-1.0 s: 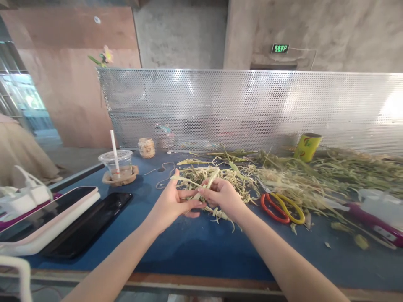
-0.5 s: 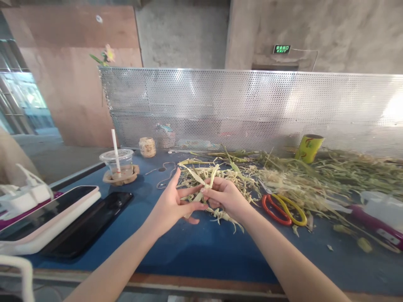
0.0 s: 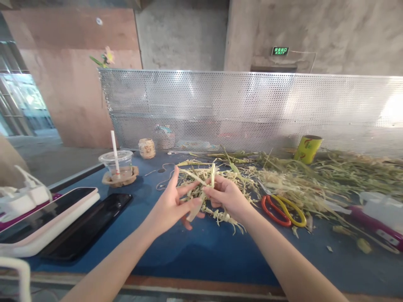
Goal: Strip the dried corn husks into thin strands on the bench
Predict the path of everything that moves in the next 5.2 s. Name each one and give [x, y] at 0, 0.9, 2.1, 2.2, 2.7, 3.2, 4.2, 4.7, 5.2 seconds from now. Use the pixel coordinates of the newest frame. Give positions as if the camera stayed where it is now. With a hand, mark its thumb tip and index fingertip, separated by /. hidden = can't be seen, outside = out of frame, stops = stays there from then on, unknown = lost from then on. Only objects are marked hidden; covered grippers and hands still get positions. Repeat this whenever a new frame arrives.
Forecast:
pale green corn husk strands: [205, 190] [205, 193] [201, 191] [200, 194] [202, 195] [201, 197] stops
left hand: [202, 199]/[174, 164] [199, 191]/[170, 170] [201, 193]/[182, 166] [202, 193]/[184, 167] [205, 198]/[195, 173] [208, 205]/[199, 178] [198, 196]/[183, 166] [201, 198]/[175, 167] [198, 193]/[173, 163]
right hand: [202, 189]/[206, 189] [206, 182]/[203, 185] [201, 190]/[203, 191] [202, 191]/[204, 194] [203, 190]/[209, 195] [200, 196]/[207, 199] [207, 199]/[213, 204] [203, 202]/[209, 207] [195, 199]/[195, 197]

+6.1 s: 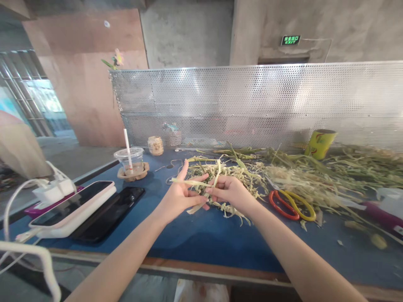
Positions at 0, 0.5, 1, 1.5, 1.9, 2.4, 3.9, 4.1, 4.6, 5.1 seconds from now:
pale green corn husk strands: [208, 188] [208, 186] [208, 189] [207, 192] [196, 189] [203, 186] [205, 189] [205, 190] [205, 187] [200, 190]
left hand: [209, 197]/[181, 157] [208, 193]/[181, 161] [211, 190]/[194, 163] [211, 194]/[200, 174] [202, 187]/[187, 171] [205, 188]/[185, 165] [205, 194]/[190, 165] [205, 192]/[191, 162] [205, 188]/[186, 167] [209, 194]/[205, 180]
right hand: [205, 190]/[208, 190] [211, 179]/[214, 177] [208, 182]/[209, 187] [211, 183]/[211, 183] [205, 196]/[198, 200] [207, 184]/[212, 182] [204, 193]/[214, 194] [204, 195]/[217, 195] [209, 187]/[211, 190] [209, 193]/[201, 194]

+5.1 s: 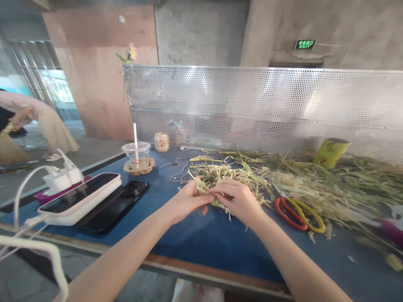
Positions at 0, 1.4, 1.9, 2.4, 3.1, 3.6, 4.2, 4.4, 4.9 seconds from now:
pale green corn husk strands: [207, 190] [213, 194] [211, 196] [211, 194] [211, 184] [211, 184] [210, 181] stops
left hand: [216, 195]/[211, 180] [215, 192]/[196, 171] [214, 195]/[196, 170] [215, 196]/[197, 172] [210, 183]/[198, 171] [212, 183]/[195, 166] [209, 181]/[193, 161] [208, 181]/[198, 165] [205, 180]/[199, 166]
right hand: [216, 193]/[208, 194] [220, 195]/[216, 199] [217, 199]/[215, 205] [219, 201]/[217, 208] [214, 191]/[225, 174] [213, 191]/[213, 192] [213, 188]/[212, 187] [214, 186]/[213, 187] [215, 188]/[215, 184]

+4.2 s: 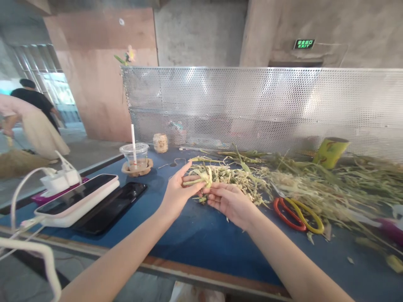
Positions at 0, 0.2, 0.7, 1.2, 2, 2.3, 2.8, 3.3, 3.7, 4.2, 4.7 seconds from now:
pale green corn husk strands: [207, 181] [207, 180] [204, 181] [209, 186] [208, 185] [209, 188] [212, 192] [215, 199] [212, 193] [213, 189] [211, 189]
left hand: [206, 182]/[190, 162] [205, 181]/[195, 165] [202, 180]/[197, 167] [211, 190]/[194, 162] [204, 181]/[192, 162] [209, 187]/[197, 164] [210, 191]/[197, 165] [217, 202]/[210, 175] [212, 195]/[200, 169] [205, 189]/[189, 159] [202, 184]/[175, 149]
right hand: [210, 189]/[209, 188] [210, 186]/[210, 188] [212, 189]/[212, 185] [205, 196]/[206, 181] [207, 195]/[210, 172] [213, 186]/[218, 196] [219, 181]/[217, 191] [220, 180]/[219, 181] [209, 195]/[207, 194] [210, 193]/[208, 194] [212, 184]/[216, 191]

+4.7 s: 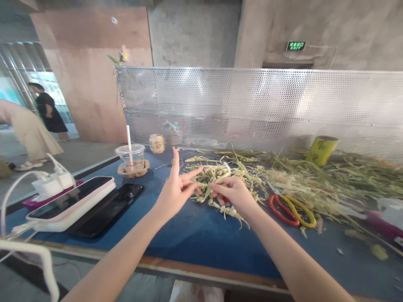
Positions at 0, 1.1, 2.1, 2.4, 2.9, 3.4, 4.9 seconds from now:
left hand: [200, 183]/[173, 149] [208, 193]/[190, 161] [204, 187]/[179, 156] [204, 189]/[172, 154] [206, 192]/[175, 157] [203, 185]/[175, 160] [206, 188]/[179, 156]
right hand: [210, 184]/[214, 190] [207, 191]/[212, 181] [203, 197]/[200, 185] [204, 189]/[204, 189] [208, 187]/[212, 190] [200, 194]/[207, 196] [207, 186]/[215, 175]

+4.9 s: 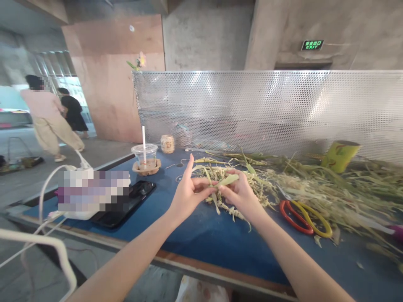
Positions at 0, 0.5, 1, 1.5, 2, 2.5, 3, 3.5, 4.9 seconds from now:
pale green corn husk strands: [217, 185] [213, 183] [210, 186] [212, 181] [214, 182] [208, 182] [214, 185] [215, 186] [211, 188]
left hand: [217, 188]/[191, 156] [212, 183]/[182, 160] [214, 186]/[194, 167] [213, 186]/[189, 163] [214, 188]/[189, 161] [207, 184]/[188, 169] [217, 194]/[193, 166] [216, 187]/[193, 167] [227, 208]/[209, 173]
right hand: [218, 187]/[225, 176] [212, 196]/[222, 169] [222, 190]/[221, 165] [219, 186]/[218, 187] [217, 186]/[223, 180] [219, 195]/[207, 188] [219, 191]/[214, 193] [215, 191]/[221, 189] [215, 194]/[213, 192]

